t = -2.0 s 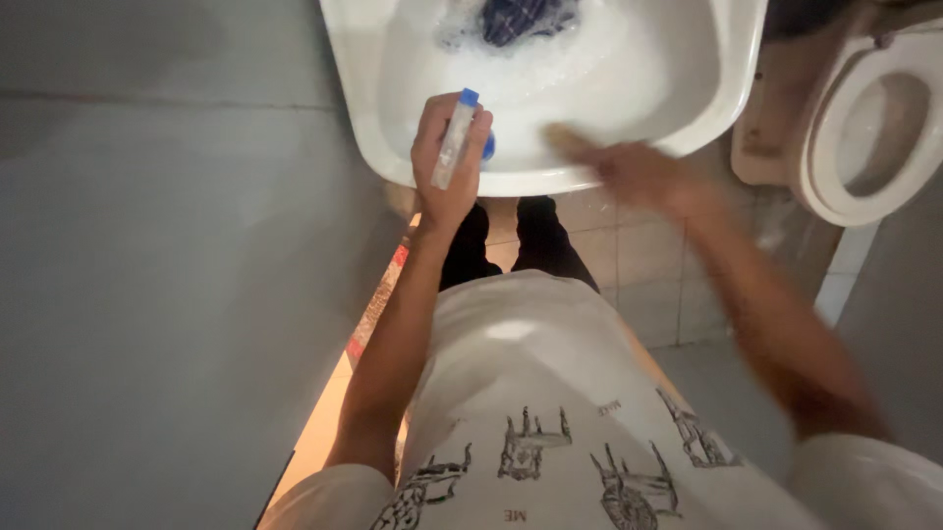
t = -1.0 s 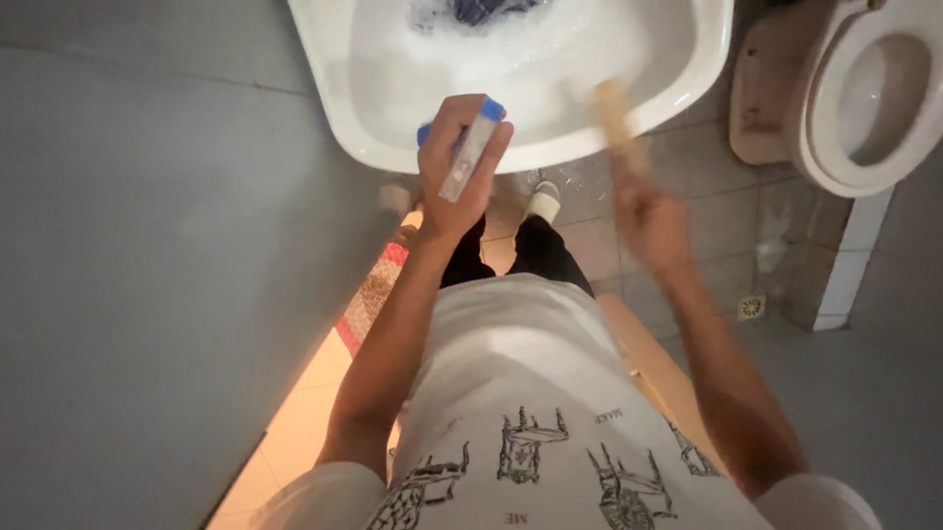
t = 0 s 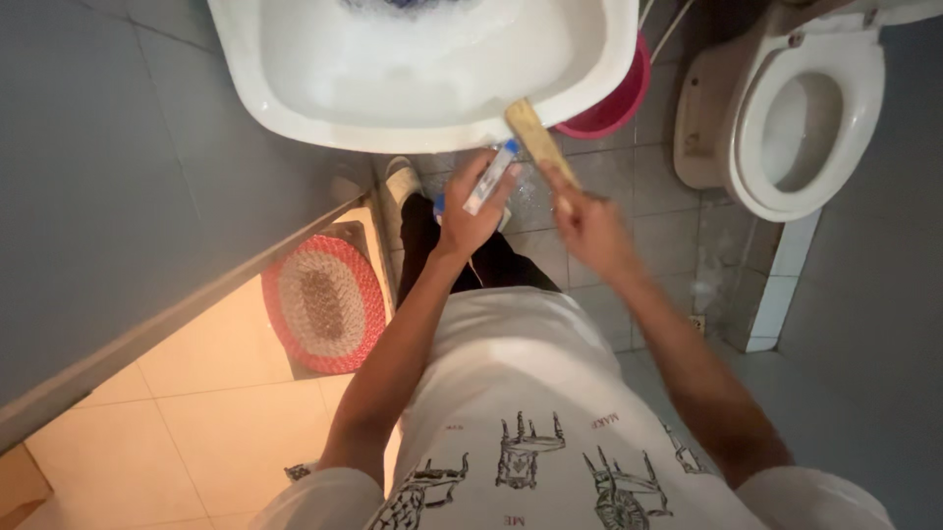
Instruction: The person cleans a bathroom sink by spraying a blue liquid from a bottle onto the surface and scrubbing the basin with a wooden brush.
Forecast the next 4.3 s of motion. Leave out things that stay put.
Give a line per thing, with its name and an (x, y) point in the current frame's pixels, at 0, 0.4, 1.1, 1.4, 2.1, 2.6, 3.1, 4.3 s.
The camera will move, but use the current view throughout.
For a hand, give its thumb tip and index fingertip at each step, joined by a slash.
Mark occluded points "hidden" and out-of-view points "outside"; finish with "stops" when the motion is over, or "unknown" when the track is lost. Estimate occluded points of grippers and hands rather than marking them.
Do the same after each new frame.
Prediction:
wooden scrub brush: (542, 150) (565, 129) (545, 135) (552, 126) (633, 89) (558, 143) (599, 111) (618, 14)
right hand: (559, 203)/(554, 160) (580, 197)/(571, 161) (570, 183)/(573, 142) (574, 170)/(569, 148) (638, 147)/(637, 105) (576, 196)/(571, 157) (604, 173)/(601, 126) (632, 83)/(619, 32)

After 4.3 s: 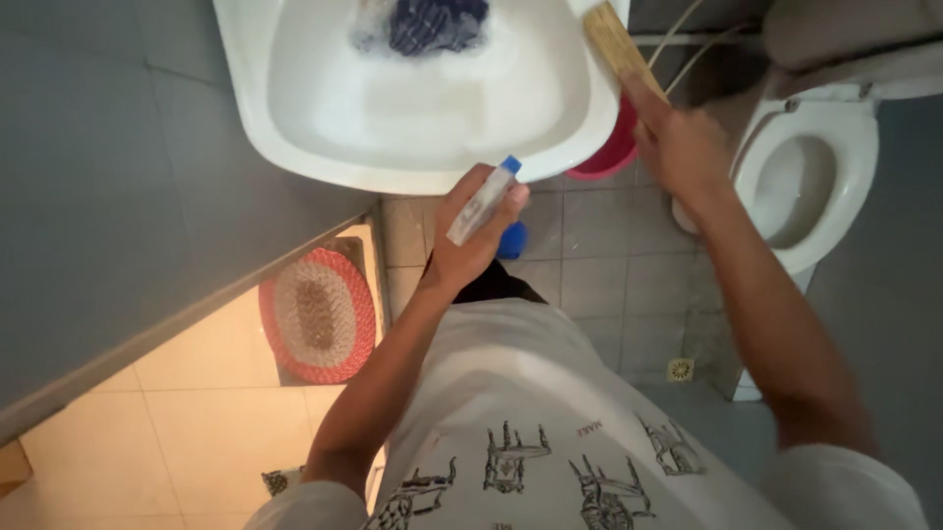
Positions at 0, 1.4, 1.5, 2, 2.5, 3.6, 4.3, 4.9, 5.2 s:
blue spray bottle: (492, 215) (500, 142) (498, 139) (502, 142) (492, 150) (508, 101) (507, 101) (478, 119) (471, 125)
wooden scrub brush: (625, 59) (633, 20) (627, 61) (649, 58) (660, 19) (624, 27) outside outside outside
left hand: (524, 190)/(519, 194) (553, 127)/(541, 116) (549, 124)/(536, 116) (555, 128)/(543, 117) (546, 133)/(536, 126) (586, 51)/(550, 55) (591, 48)/(547, 52) (552, 48)/(524, 48) (541, 51)/(518, 43)
right hand: (632, 124)/(624, 76) (624, 73)/(635, 1) (628, 126)/(636, 57) (667, 114)/(654, 73) (689, 69)/(703, 37) (635, 86)/(624, 44) (669, 58)/(656, 9) (656, 35)/outside (644, 30)/outside

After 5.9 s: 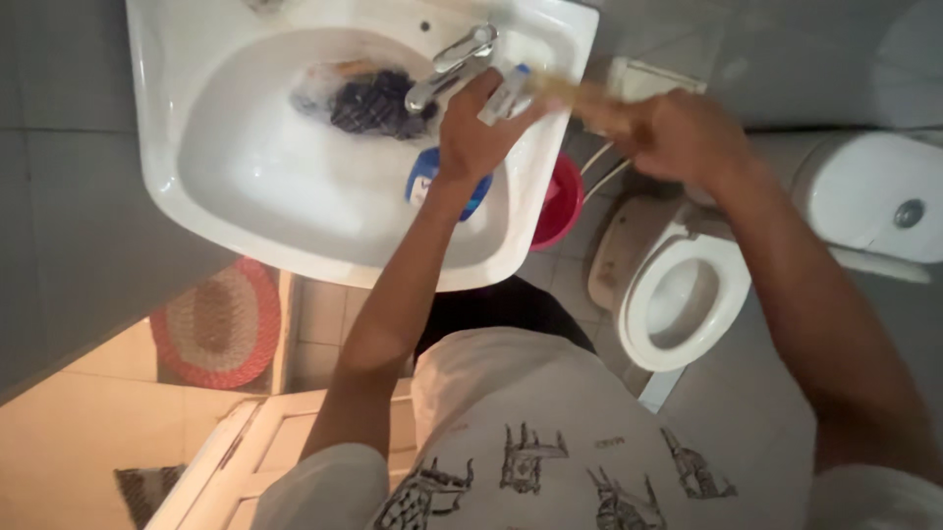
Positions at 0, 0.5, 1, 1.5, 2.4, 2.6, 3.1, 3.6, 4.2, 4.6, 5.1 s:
blue spray bottle: (463, 156) (461, 151) (465, 154) (450, 165) (454, 176) (457, 181) (429, 196) (417, 196) (418, 200) (428, 208) (430, 212)
wooden scrub brush: (584, 103) (605, 74) (590, 155) (554, 191) (572, 194) (493, 200) (526, 181) (608, 174) (598, 177) (573, 195) (492, 189)
left hand: (552, 106)/(503, 75) (541, 137)/(511, 115) (507, 149)/(500, 131) (484, 153)/(478, 152) (477, 156)/(473, 154) (479, 163)/(474, 162) (453, 180)/(446, 180) (441, 183)/(434, 179) (442, 186)/(436, 177) (453, 197)/(447, 194) (453, 197)/(447, 194)
right hand: (628, 151)/(599, 113) (637, 130)/(626, 94) (602, 197)/(598, 158) (567, 231)/(560, 198) (557, 242)/(563, 223) (498, 249)/(500, 225) (509, 233)/(518, 203) (581, 229)/(589, 203) (581, 225)/(580, 202) (555, 242)/(567, 216) (495, 250)/(502, 207)

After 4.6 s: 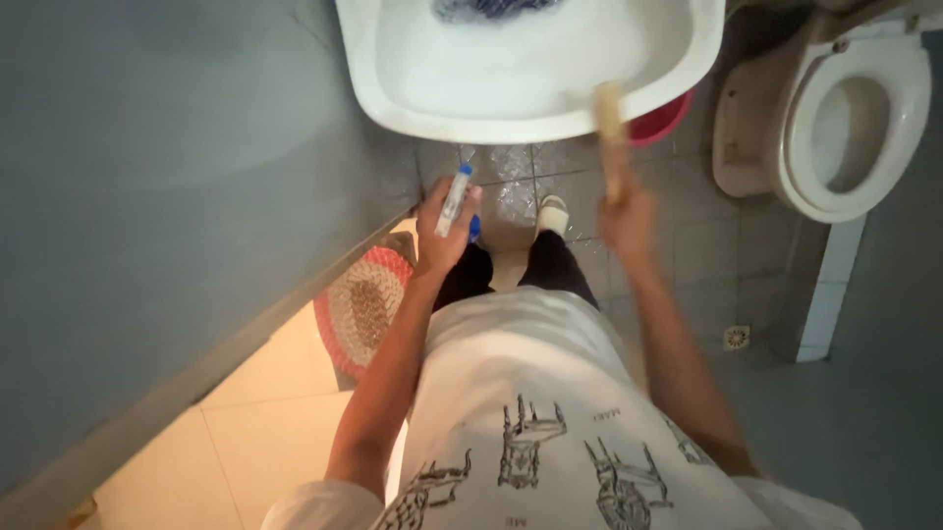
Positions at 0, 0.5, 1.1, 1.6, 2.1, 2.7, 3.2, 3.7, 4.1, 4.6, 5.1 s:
wooden scrub brush: (613, 138) (526, 163) (512, 178) (535, 163) (637, 116) (663, 129) (631, 144) (575, 174) (585, 170) (643, 106) (623, 113)
right hand: (607, 196)/(613, 163) (547, 222)/(541, 177) (540, 233)/(527, 184) (551, 218)/(546, 178) (635, 182)/(644, 127) (654, 185)/(657, 155) (611, 164)/(616, 173) (589, 151)/(579, 162) (572, 167)/(576, 159) (617, 156)/(649, 96) (605, 157)/(616, 104)

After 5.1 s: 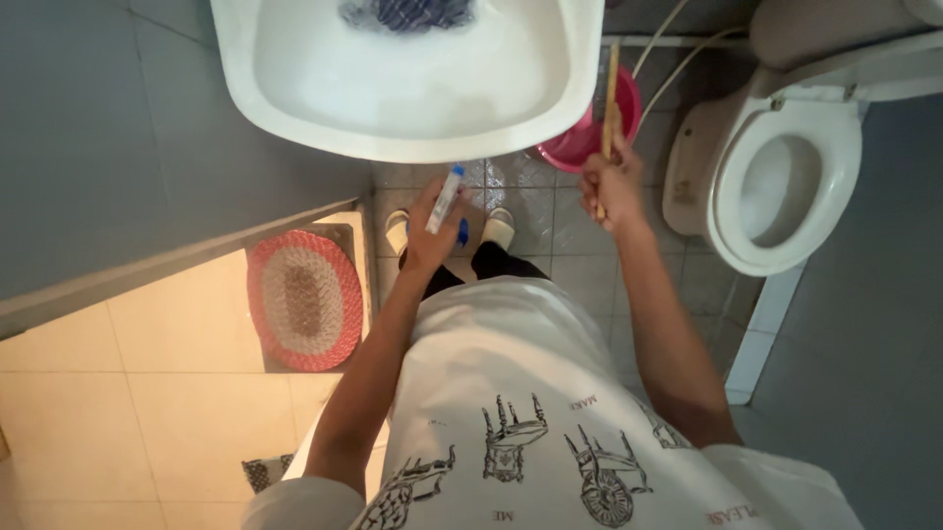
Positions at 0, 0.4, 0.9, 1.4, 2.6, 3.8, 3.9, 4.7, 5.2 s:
blue spray bottle: (446, 211) (445, 216) (444, 216) (444, 215) (415, 196) (402, 199) (404, 195) stops
wooden scrub brush: (609, 124) (609, 114) (596, 116) (599, 100) (522, 148) (471, 127) (451, 133) (461, 61) (438, 56)
left hand: (467, 195)/(462, 193) (466, 201)/(463, 194) (467, 198)/(465, 196) (465, 197)/(463, 191) (441, 178)/(435, 176) (434, 181)/(427, 178) (434, 179)/(429, 176) (437, 171)/(430, 169) (437, 173)/(431, 168)
right hand: (586, 165)/(603, 114) (590, 166)/(612, 105) (578, 166)/(604, 101) (583, 146)/(612, 75) (527, 206)/(541, 153) (487, 184)/(495, 131) (471, 193)/(467, 137) (465, 117)/(470, 63) (448, 108)/(446, 56)

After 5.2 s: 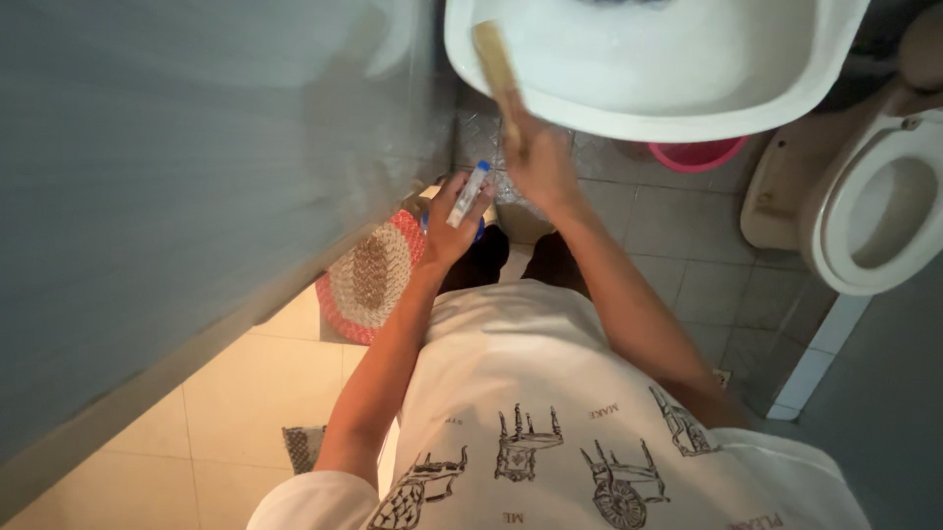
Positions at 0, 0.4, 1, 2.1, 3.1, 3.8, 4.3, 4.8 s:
wooden scrub brush: (502, 81) (536, 99) (529, 146) (610, 164) (622, 171) (580, 167) (630, 127) (631, 127)
right hand: (508, 130)/(511, 81) (539, 154)/(541, 107) (543, 198)/(536, 150) (598, 219)/(611, 180) (614, 227)/(633, 184) (587, 221)/(596, 180) (620, 185)/(646, 132) (613, 180)/(646, 131)

